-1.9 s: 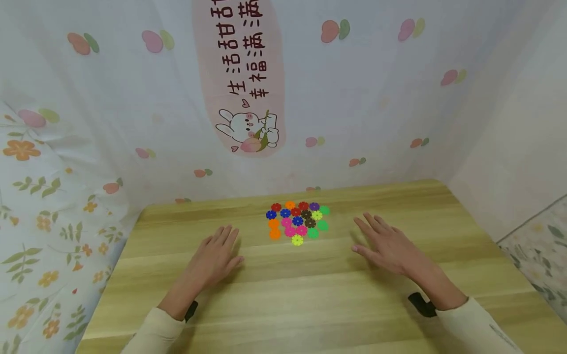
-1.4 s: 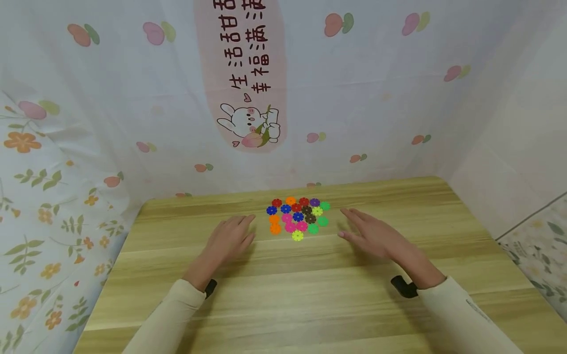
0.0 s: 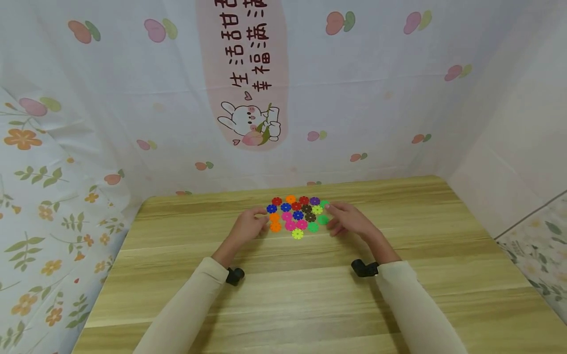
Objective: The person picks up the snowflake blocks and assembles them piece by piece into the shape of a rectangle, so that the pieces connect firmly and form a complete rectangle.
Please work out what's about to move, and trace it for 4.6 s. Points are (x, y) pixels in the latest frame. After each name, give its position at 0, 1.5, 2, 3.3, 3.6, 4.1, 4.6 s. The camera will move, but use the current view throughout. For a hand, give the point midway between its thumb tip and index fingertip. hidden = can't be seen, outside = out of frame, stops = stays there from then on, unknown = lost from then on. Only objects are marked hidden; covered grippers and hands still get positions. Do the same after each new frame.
orange snowflake block: (276, 227) (276, 227) (275, 226) (273, 221) (272, 216) (277, 212) (282, 215)
green snowflake block: (322, 220) (322, 220) (322, 219) (327, 217) (323, 212) (312, 212) (301, 215)
left hand: (271, 215) (281, 225) (279, 227) (275, 223) (278, 218) (283, 218) (287, 221)
right hand: (330, 206) (325, 218) (326, 220) (331, 220) (327, 216) (316, 216) (306, 220)

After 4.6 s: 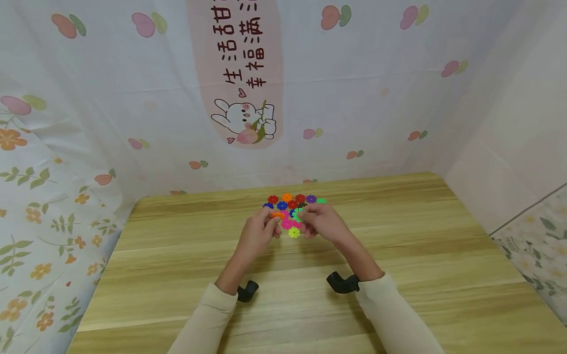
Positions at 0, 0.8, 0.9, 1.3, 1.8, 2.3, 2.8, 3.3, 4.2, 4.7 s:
orange snowflake block: (278, 214) (280, 219) (281, 220) (281, 222) (281, 223) (274, 221) (264, 222) (261, 225) (260, 230) (260, 230)
green snowflake block: (298, 214) (292, 218) (292, 219) (290, 222) (290, 224) (285, 222) (275, 222) (273, 226) (270, 233) (270, 233)
left hand: (283, 221) (285, 224) (285, 225) (285, 227) (286, 228) (280, 228) (269, 227) (266, 230) (265, 236) (265, 236)
right hand: (303, 219) (295, 222) (295, 222) (294, 225) (293, 225) (292, 222) (304, 213) (313, 214) (321, 207) (318, 210)

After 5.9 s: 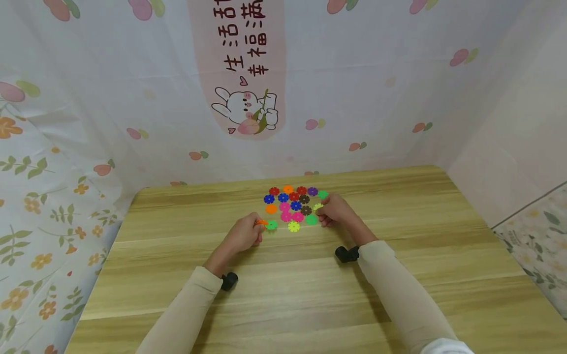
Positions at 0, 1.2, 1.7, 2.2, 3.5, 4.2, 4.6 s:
orange snowflake block: (261, 222) (265, 219) (269, 219) (272, 220) stops
green snowflake block: (272, 225) (274, 218) (279, 218) stops
yellow snowflake block: (318, 206) (306, 210) (298, 213) (292, 216) (291, 216) stops
left hand: (266, 228) (266, 224) (270, 224) (274, 223) (275, 224) stops
right hand: (321, 210) (312, 214) (303, 217) (298, 219) stops

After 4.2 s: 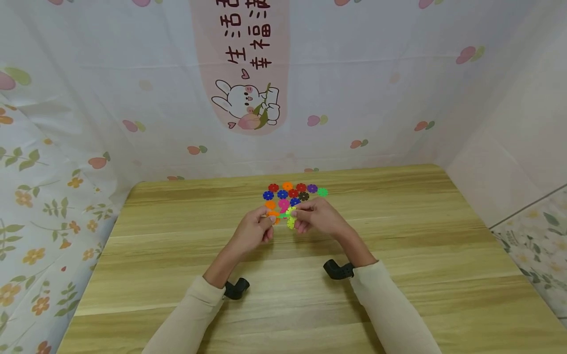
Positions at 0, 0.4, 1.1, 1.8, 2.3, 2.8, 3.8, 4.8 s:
green snowflake block: (283, 216) (283, 216) (272, 220) (265, 222) (264, 222) (265, 223) (270, 221) (274, 220)
yellow snowflake block: (291, 211) (289, 211) (280, 214) (272, 215) (271, 216) (272, 216) (277, 216) (281, 217)
green snowflake block: (309, 217) (309, 217) (309, 217) (309, 217) (309, 217) (311, 217) (307, 211) (292, 212)
right hand: (296, 219) (295, 219) (291, 215) (311, 211) (313, 217) (316, 224) (314, 216) (297, 219)

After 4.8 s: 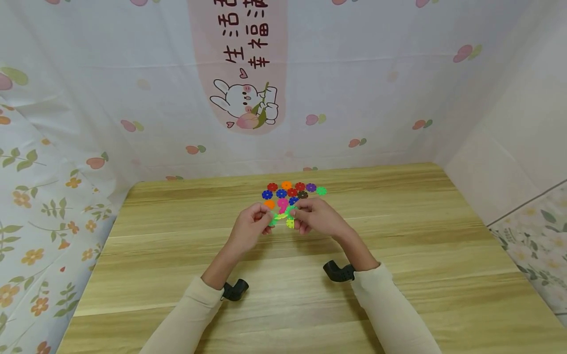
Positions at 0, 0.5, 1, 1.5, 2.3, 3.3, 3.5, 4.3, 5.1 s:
green snowflake block: (273, 219) (274, 220) (274, 222) (275, 225) (261, 226) (261, 229) stops
yellow snowflake block: (280, 216) (281, 218) (280, 218) (281, 219) (270, 220) stops
green snowflake block: (291, 211) (289, 212) (288, 212) (288, 213) (279, 213) (275, 214) stops

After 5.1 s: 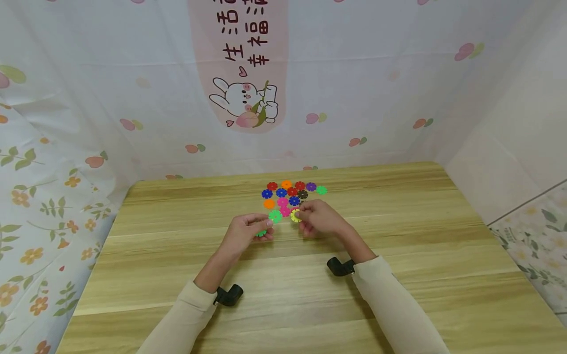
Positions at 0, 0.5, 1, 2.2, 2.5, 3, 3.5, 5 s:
orange snowflake block: hidden hidden hidden (257, 227) (257, 237) (256, 254) (255, 258) (253, 261)
green snowflake block: (261, 232) (259, 224) (260, 224) (263, 225) (263, 233) (263, 246) (260, 249) (259, 250)
yellow snowflake block: (268, 220) (268, 219) (269, 220) (271, 223) (273, 231) (269, 238) (265, 240) (263, 242)
yellow snowflake block: (296, 215) (292, 212) (289, 214) (286, 218) (285, 220) (282, 221) (276, 222) (272, 226)
right hand: (301, 219) (296, 215) (293, 217) (292, 221) (290, 223) (288, 223) (303, 201) (298, 213)

